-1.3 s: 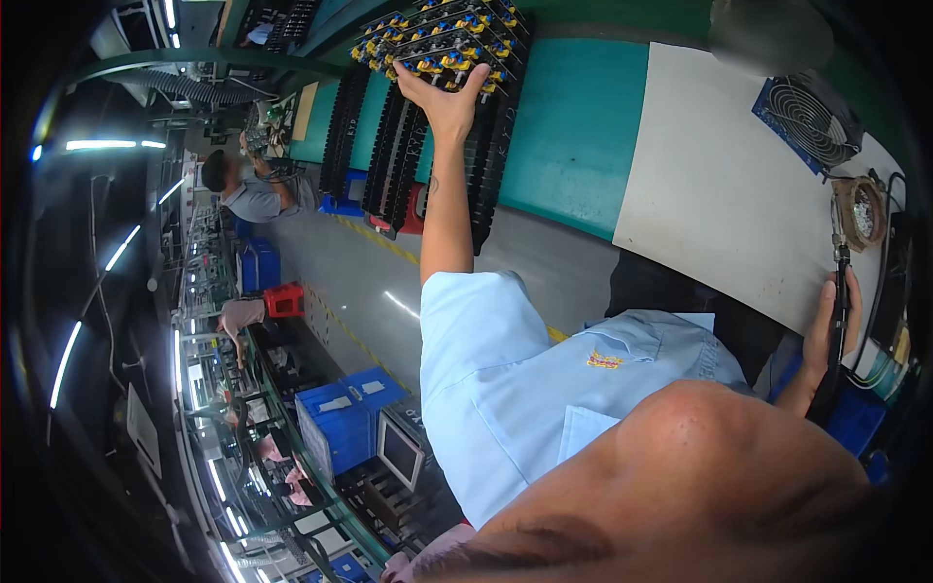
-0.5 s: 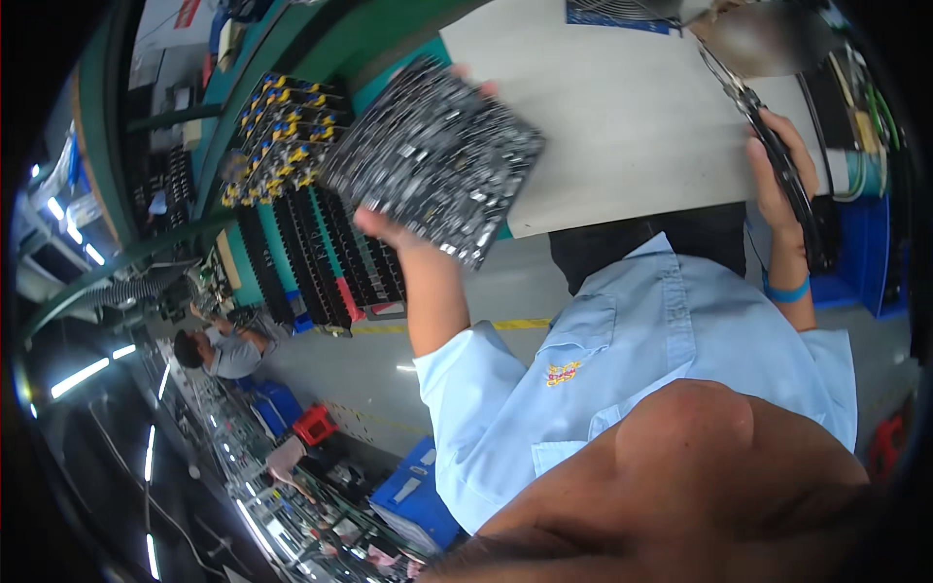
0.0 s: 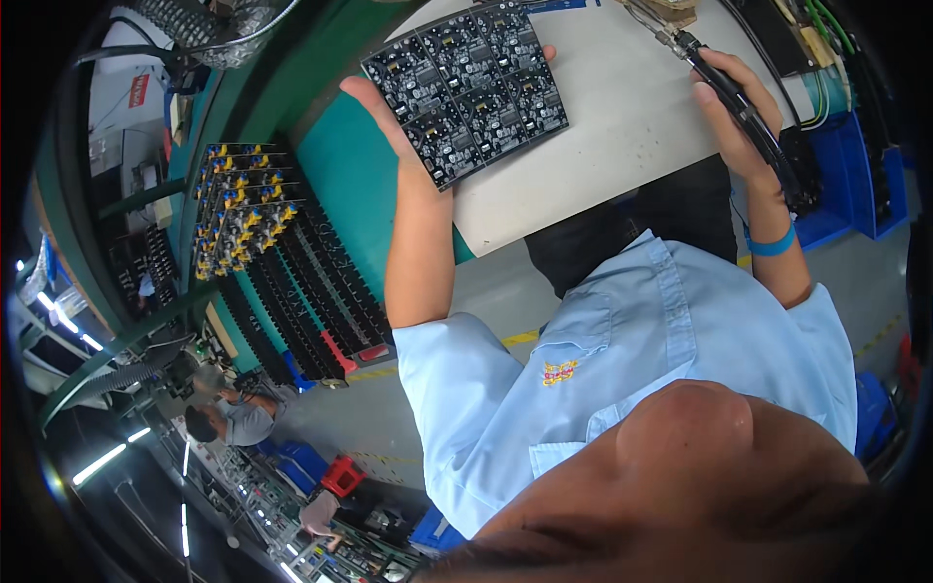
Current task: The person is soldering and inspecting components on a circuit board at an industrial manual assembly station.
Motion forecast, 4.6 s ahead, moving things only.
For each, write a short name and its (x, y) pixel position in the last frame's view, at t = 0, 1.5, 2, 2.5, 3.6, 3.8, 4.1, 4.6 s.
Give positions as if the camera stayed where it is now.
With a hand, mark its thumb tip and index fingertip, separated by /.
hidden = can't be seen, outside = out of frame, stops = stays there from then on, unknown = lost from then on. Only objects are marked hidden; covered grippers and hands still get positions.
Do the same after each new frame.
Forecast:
black circuit board panel: (466, 92) (477, 116) (473, 125) (523, 108) (542, 120) (535, 124) (498, 113) (491, 110)
left hand: (343, 88)/(426, 25) (335, 87)/(442, 28) (426, 106)/(428, 58) (517, 76)/(554, 72) (509, 83)/(497, 64) (498, 83)/(480, 61) (461, 72)/(454, 58) (442, 58)/(443, 61)

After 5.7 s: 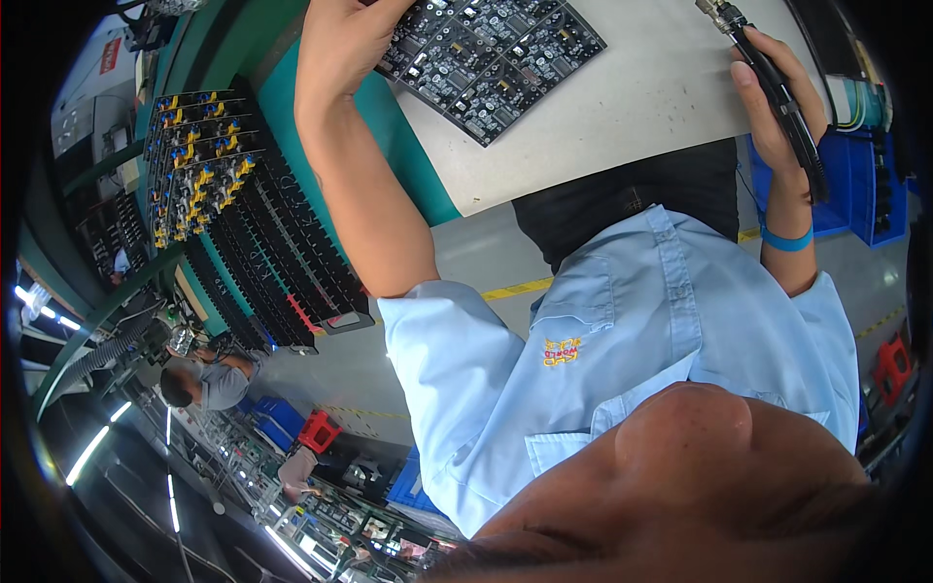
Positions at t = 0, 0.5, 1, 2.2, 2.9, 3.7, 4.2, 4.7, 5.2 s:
black soldering gun: (764, 71) (708, 138) (698, 143) (781, 84) (751, 65) (738, 67) stops
left hand: outside outside outside outside outside/(405, 4) outside outside outside outside
right hand: (739, 67)/(750, 31) (698, 152)/(685, 109) (690, 161)/(674, 123) (759, 87)/(770, 42) (722, 73)/(729, 28) (716, 75)/(719, 32) stops

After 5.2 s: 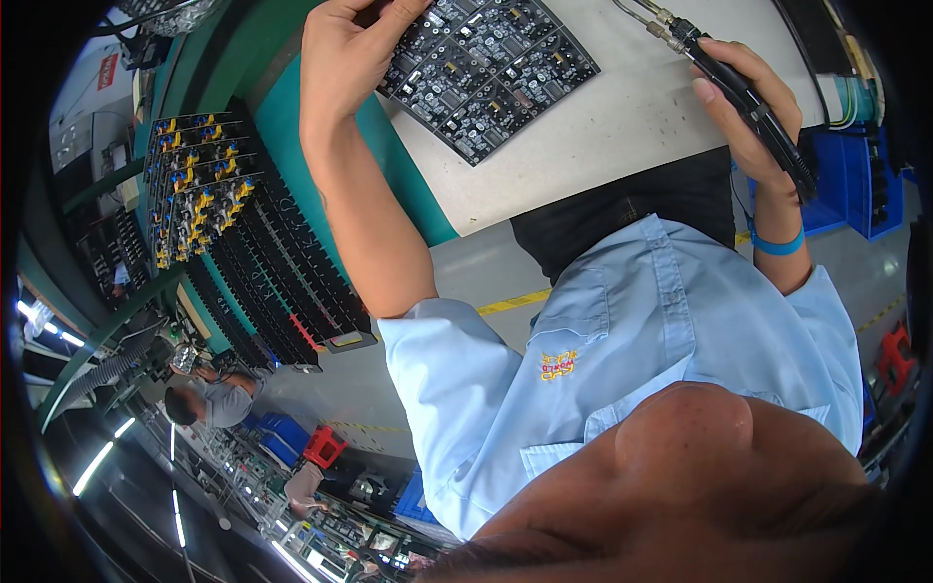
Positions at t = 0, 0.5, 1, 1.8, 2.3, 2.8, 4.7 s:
black soldering gun: (719, 76) (722, 76) (716, 86) (702, 106) (668, 127) hidden (678, 134)
left hand: outside/(425, 2) (419, 4)/(422, 6) (418, 11)/(420, 10) (439, 3)/(438, 3) (443, 5)/(442, 4) unknown

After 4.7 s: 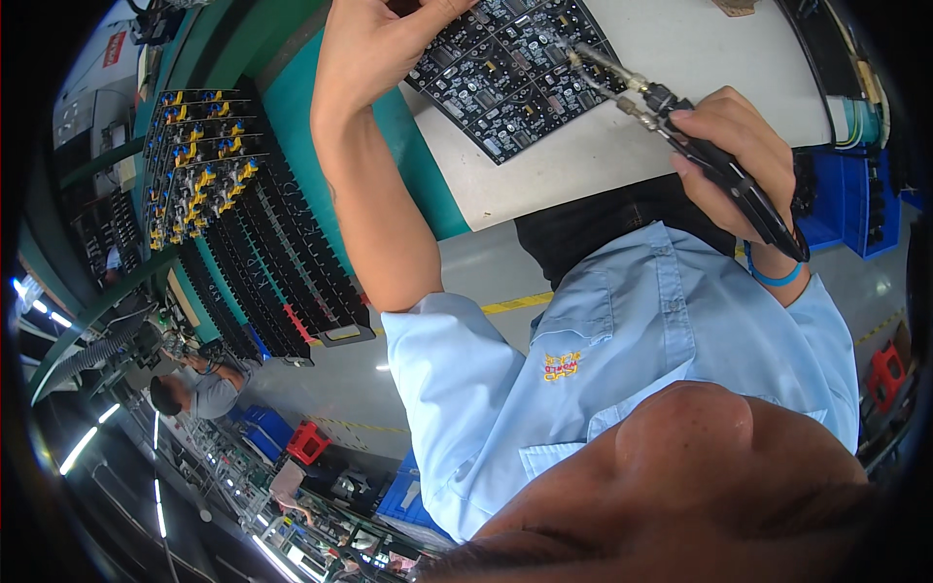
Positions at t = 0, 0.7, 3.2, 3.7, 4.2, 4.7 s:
black circuit board panel: (509, 66) (511, 64) (517, 63) (518, 67) (527, 67) (529, 70)
black soldering gun: (691, 143) (746, 87) hidden (712, 90) stops
left hand: (468, 0)/outside outside (487, 7)/(485, 1) (481, 9)/(481, 4) outside (486, 4)/(488, 1)
right hand: (687, 157)/(674, 116) (723, 107)/(739, 52) unknown

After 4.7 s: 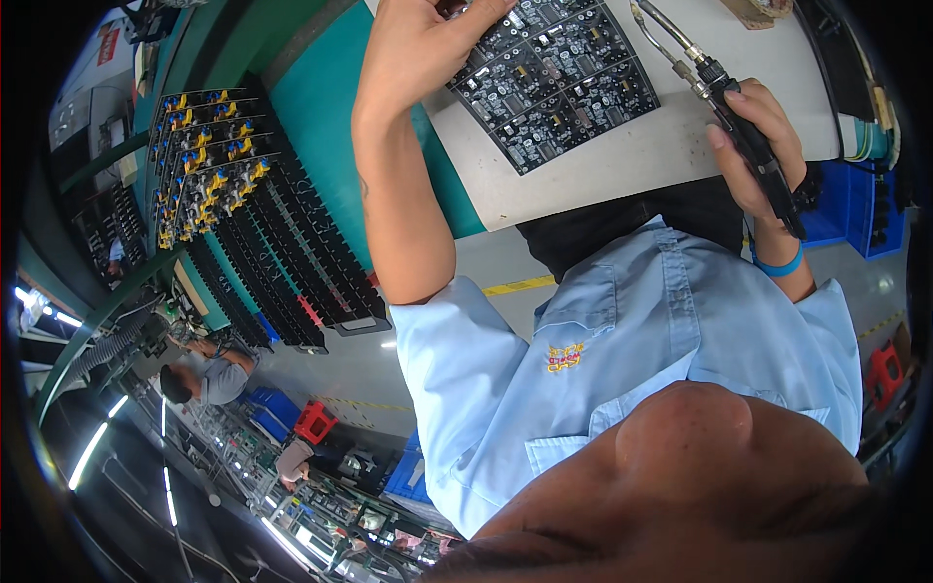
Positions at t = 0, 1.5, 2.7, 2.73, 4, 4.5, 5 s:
black soldering gun: (727, 109) (684, 142) (737, 89) (737, 90) (700, 163) stops
right hand: (713, 131)/(721, 92) (675, 168)/(659, 121) (715, 117)/(727, 69) (716, 116)/(728, 69) (688, 183)/(678, 147) unknown

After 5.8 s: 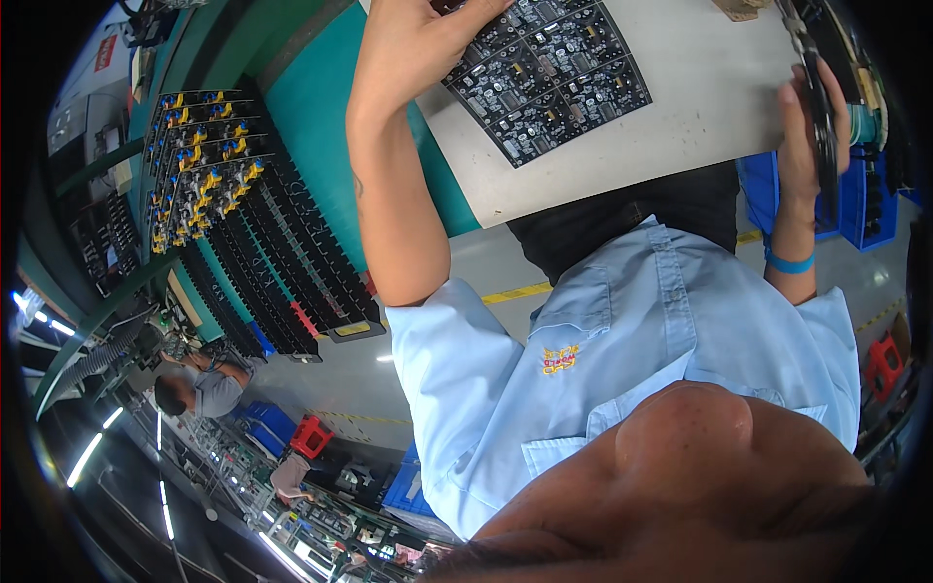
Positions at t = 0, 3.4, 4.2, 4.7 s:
black circuit board panel: (536, 69) (559, 68) stops
black soldering gun: (813, 87) (728, 87) (704, 124) (706, 125)
left hand: (490, 9)/(490, 3) outside stops
right hand: (780, 90)/(806, 63) (711, 107)/(720, 64) (696, 147)/(687, 100) (699, 146)/(688, 98)

